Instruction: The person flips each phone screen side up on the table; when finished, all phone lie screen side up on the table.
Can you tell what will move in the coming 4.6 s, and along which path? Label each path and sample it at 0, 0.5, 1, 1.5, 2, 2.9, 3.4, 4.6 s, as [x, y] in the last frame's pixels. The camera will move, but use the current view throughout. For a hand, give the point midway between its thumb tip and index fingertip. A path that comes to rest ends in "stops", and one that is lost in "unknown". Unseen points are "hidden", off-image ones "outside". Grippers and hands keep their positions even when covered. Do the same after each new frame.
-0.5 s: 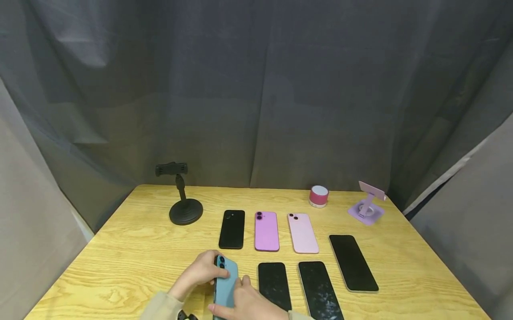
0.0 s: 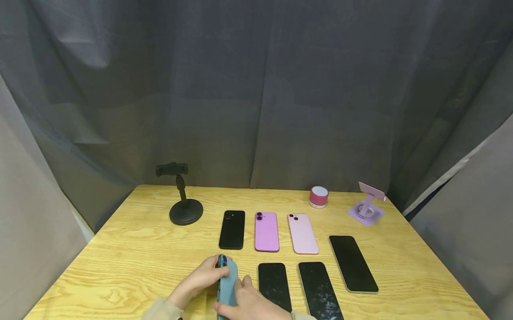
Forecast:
left hand: [239, 267] [240, 256] [244, 253] [238, 256] [231, 261] [223, 262] [224, 263] [224, 270]
right hand: [231, 287] [234, 285] [233, 278] [235, 267] [242, 281] [244, 272] [246, 271] [245, 275]

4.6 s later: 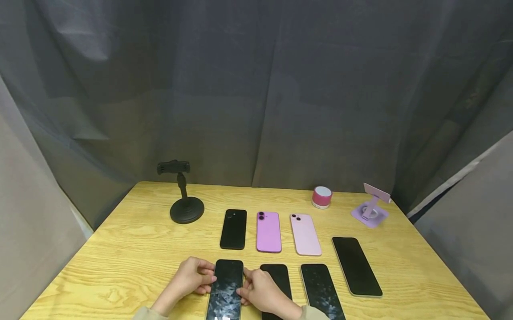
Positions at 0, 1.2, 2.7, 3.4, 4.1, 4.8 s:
left hand: [225, 270] [222, 272] [282, 222] [298, 220] stops
right hand: [246, 276] [245, 277] [320, 245] [317, 247] [311, 248] [312, 243]

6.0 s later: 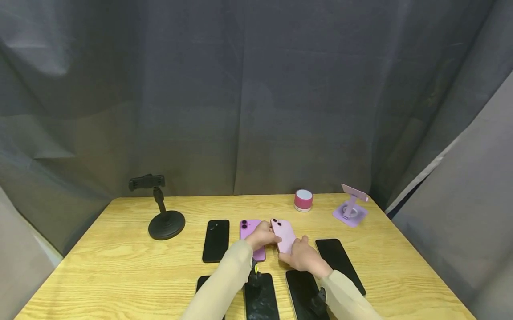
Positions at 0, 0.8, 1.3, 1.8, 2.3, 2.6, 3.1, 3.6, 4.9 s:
left hand: [288, 236] [289, 228] [288, 221] [288, 221] [290, 219] [290, 220] [286, 219] [280, 219] [283, 223]
right hand: [296, 250] [294, 247] [293, 244] [293, 244] [290, 231] [290, 231] [295, 229] [302, 226] [301, 245]

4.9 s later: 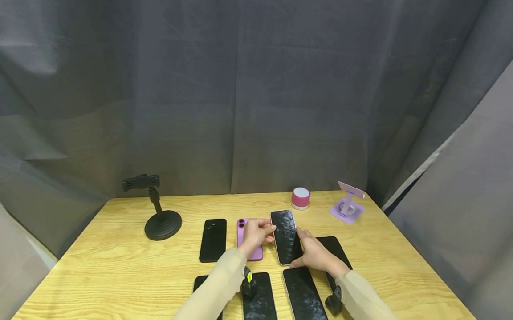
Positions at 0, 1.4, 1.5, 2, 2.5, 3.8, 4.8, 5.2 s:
left hand: [280, 222] [282, 235] [282, 235] [282, 234] [281, 238] [263, 221] [251, 223] [251, 222]
right hand: [299, 243] [296, 250] [296, 250] [298, 247] [298, 246] [277, 244] [264, 254] [265, 256]

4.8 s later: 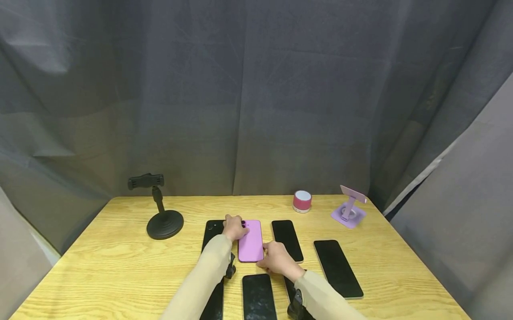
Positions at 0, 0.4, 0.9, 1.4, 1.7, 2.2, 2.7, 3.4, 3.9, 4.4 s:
right hand: [266, 256] [266, 258] [265, 257] [265, 259] [265, 260] [265, 260] [260, 250] [257, 254] [257, 249] [256, 241]

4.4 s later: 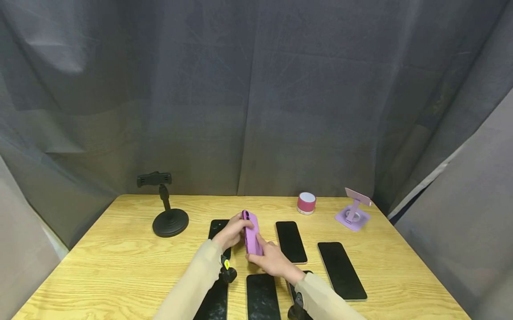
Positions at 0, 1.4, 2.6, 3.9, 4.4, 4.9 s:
bright purple-pink phone: [252, 234] [255, 235] [255, 236] [253, 240] [254, 242] [255, 244]
left hand: [261, 220] [262, 223] [251, 220] [250, 223] [250, 228] [251, 232]
right hand: [261, 241] [261, 226] [268, 228] [272, 231] [272, 232] [274, 236]

